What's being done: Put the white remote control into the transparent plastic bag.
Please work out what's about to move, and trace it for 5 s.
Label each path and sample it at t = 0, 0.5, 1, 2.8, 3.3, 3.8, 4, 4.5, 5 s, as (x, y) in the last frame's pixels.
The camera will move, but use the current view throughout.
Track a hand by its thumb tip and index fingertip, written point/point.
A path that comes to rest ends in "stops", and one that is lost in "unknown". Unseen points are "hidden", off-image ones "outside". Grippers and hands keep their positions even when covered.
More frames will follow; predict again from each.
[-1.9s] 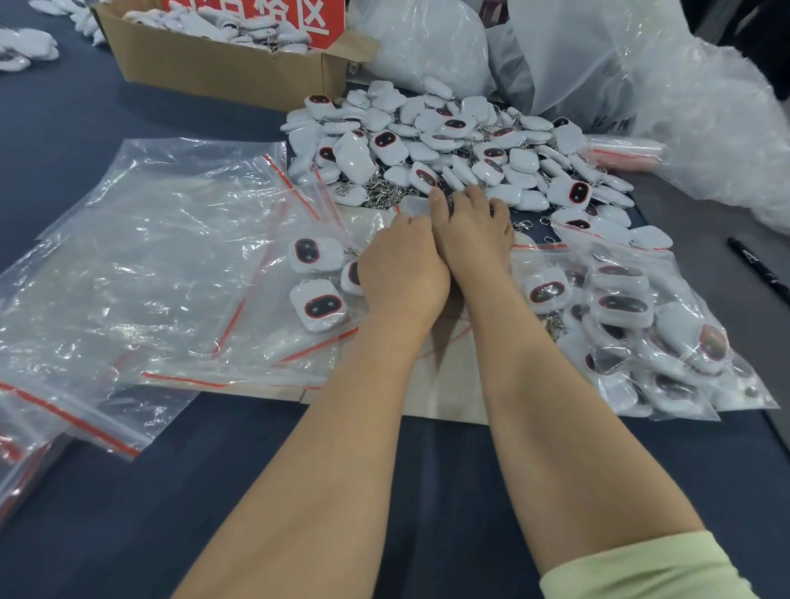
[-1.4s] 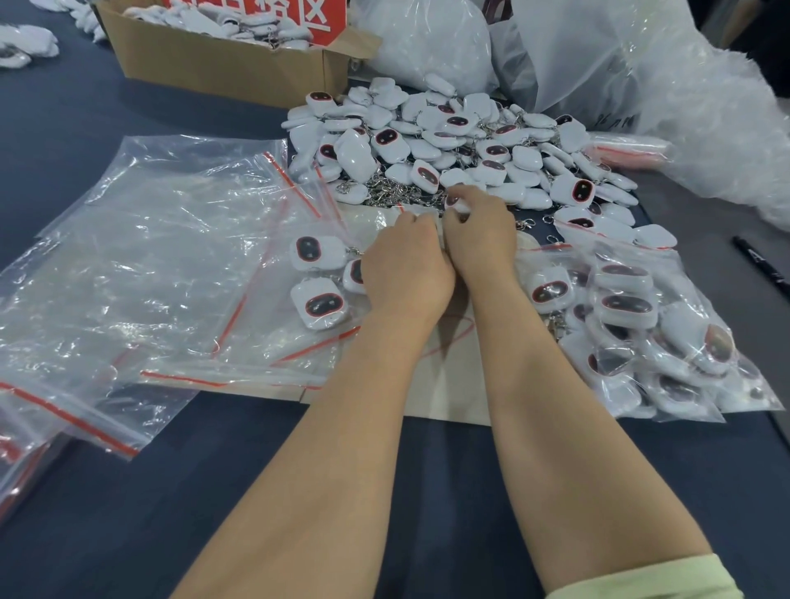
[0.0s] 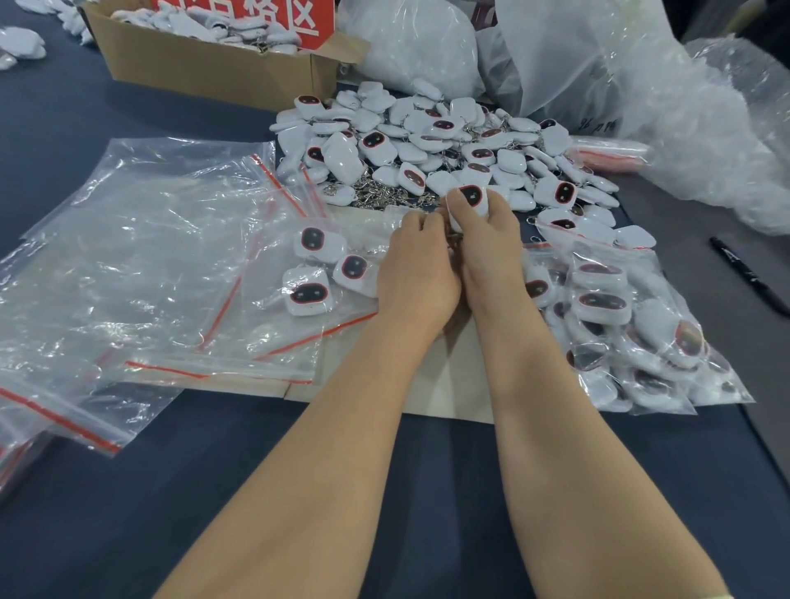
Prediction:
white remote control keychain: (469, 206) (464, 205) (456, 195) (346, 245) stops
white remote control keychain: (338, 194) (338, 194) (338, 194) (338, 194) (338, 194) (425, 161) (458, 199) (457, 202) (453, 204)
left hand: (439, 251)/(442, 215) (435, 250)/(439, 221) (428, 249)/(422, 196) unknown
right hand: (446, 198)/(453, 205) (465, 195)/(453, 200) (438, 207)/(435, 190) (341, 208)/(347, 219) (317, 205)/(329, 207) (425, 164)/(447, 163) (445, 206)/(447, 200) (435, 197)/(448, 195) (455, 192)/(446, 192)

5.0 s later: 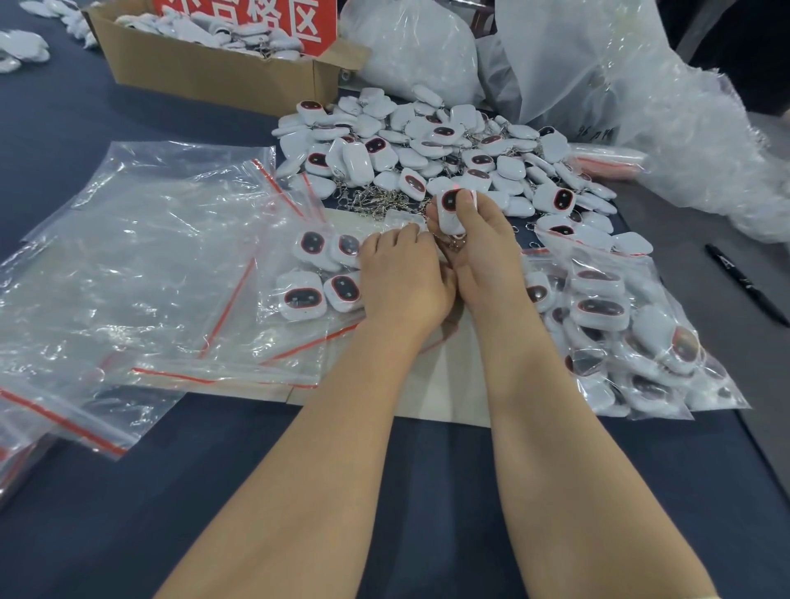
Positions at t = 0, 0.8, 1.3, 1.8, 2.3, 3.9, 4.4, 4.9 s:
white remote control keychain: hidden hidden hidden hidden hidden (361, 186) (346, 160) hidden
left hand: (438, 259)/(423, 246) (437, 258)/(422, 243) (436, 258)/(421, 244) (436, 255)/(420, 238) (436, 258)/(422, 243) (409, 239)/(399, 229) (389, 239)/(394, 245) (384, 237)/(381, 222)
right hand: (456, 198)/(448, 198) (435, 202)/(443, 201) (447, 199)/(439, 194) (435, 225)/(431, 198) (441, 202)/(437, 196) (360, 160)/(350, 173) (375, 153)/(357, 131) (336, 169)/(355, 168)

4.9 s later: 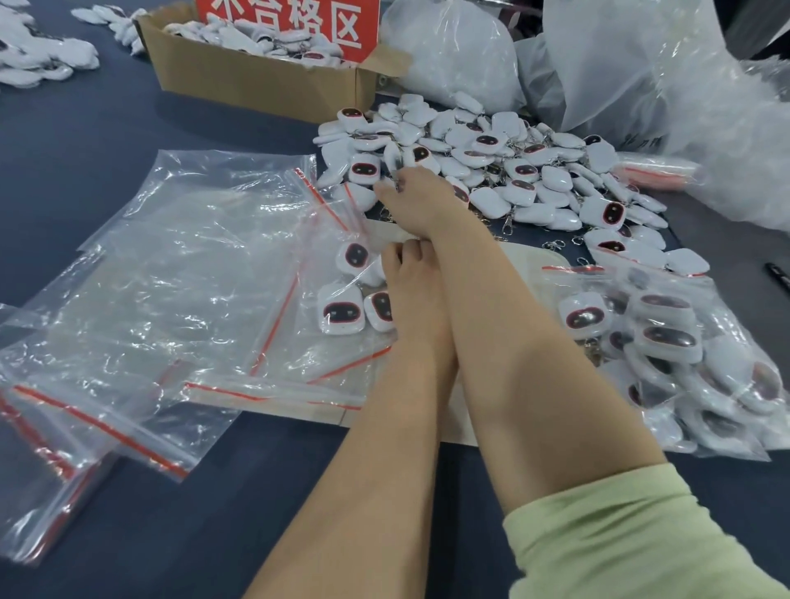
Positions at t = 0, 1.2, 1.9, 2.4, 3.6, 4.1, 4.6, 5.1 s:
transparent zip bag with red seal: (349, 288) (365, 288) (365, 288) (365, 288) (357, 288) (355, 288) (357, 288) (370, 286)
white remote control keychain: hidden (513, 216) (510, 217) (511, 218) (496, 212) (494, 210) (474, 200) (429, 233)
left hand: (430, 251)/(425, 235) (495, 265)/(490, 254) (491, 263)/(490, 251) (491, 264)/(489, 252) (478, 264)/(456, 238) (464, 263)/(459, 265) (462, 220)/(450, 208) (487, 203)/(487, 183)
right hand: (381, 180)/(397, 178) (501, 206)/(499, 213) (498, 211)/(494, 214) (501, 206)/(496, 212) (483, 228)/(482, 207) (489, 213)/(494, 210) (474, 210)/(499, 204) (456, 233)/(455, 243)

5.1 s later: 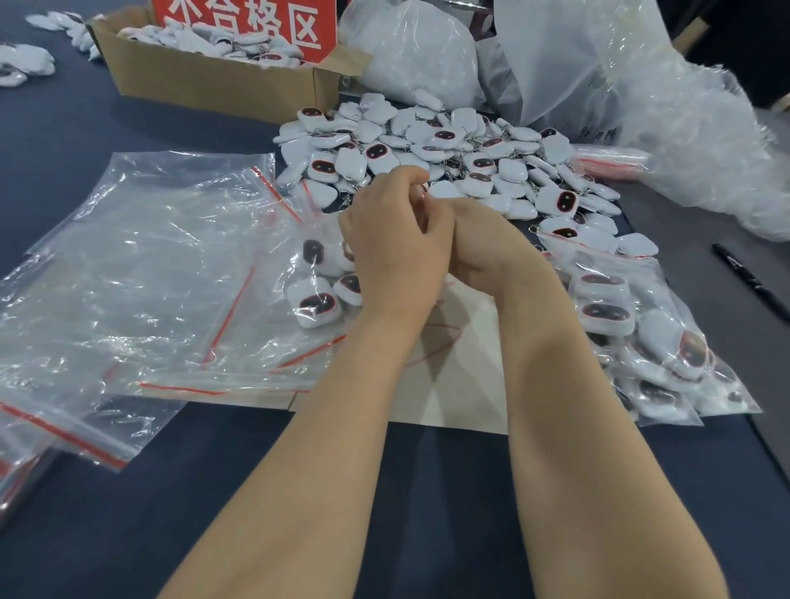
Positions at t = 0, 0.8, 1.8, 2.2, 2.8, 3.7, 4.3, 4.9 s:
white remote control keychain: (384, 225) (315, 279) stops
white remote control keychain: (496, 203) (496, 203) (495, 205) (489, 192) (472, 200) (455, 202) (452, 191) (433, 217)
left hand: (429, 191)/(429, 172) (438, 245)/(430, 237) (438, 250)/(432, 240) (441, 248)/(430, 236) (442, 249)/(432, 242) (444, 248)/(430, 239) (443, 262)/(409, 242) (411, 221)/(413, 233)
right hand: (407, 223)/(404, 232) (467, 225)/(483, 221) (477, 222)/(493, 208) (472, 191)/(495, 178) (461, 188)/(461, 189) (458, 195)/(442, 192) (445, 190)/(455, 191) (442, 212)/(432, 204)

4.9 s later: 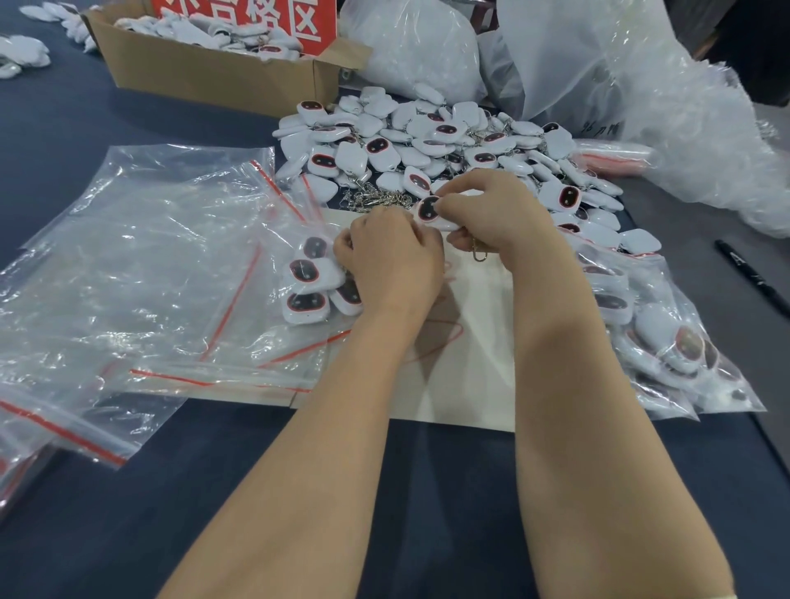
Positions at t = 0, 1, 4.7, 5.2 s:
transparent zip bag with red seal: (317, 278) (317, 277) (336, 277) (336, 277)
left hand: (413, 216)/(415, 228) (418, 219)/(420, 234) (475, 203)/(480, 213) (476, 204)/(481, 216)
right hand: (445, 207)/(434, 199) (441, 240)/(422, 229) unknown

